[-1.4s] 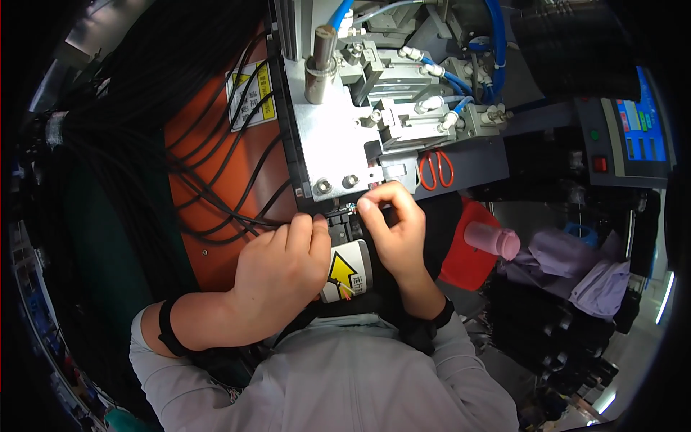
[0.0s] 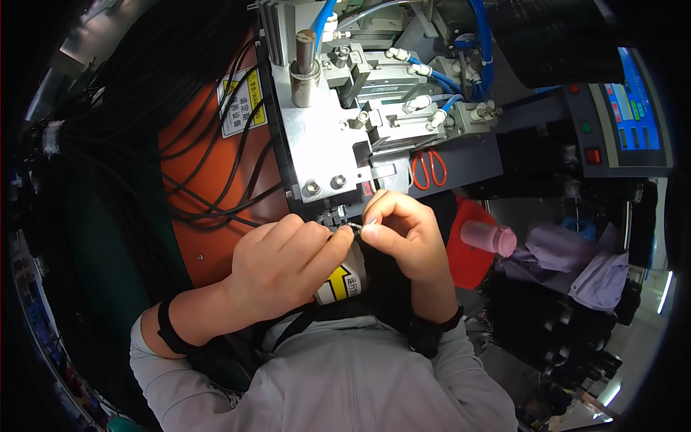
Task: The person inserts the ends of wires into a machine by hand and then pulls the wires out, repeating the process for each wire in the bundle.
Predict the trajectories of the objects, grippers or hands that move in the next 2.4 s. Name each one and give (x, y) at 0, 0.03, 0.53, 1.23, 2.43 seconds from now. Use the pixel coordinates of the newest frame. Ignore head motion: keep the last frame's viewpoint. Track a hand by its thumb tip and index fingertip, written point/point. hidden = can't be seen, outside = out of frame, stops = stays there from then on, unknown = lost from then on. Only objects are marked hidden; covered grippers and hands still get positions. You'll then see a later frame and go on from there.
black cable with exposed colored wires: (351, 226) (351, 224) (342, 211) (340, 212) hidden
left hand: (321, 250)/(341, 231) (322, 251)/(343, 232) (320, 242)/(327, 221) (319, 241)/(330, 218) (235, 48)/(219, 12)
right hand: (357, 242)/(369, 241) (357, 236)/(370, 235) (353, 216)/(358, 217) (352, 214)/(357, 214) (314, 299)/(311, 298)

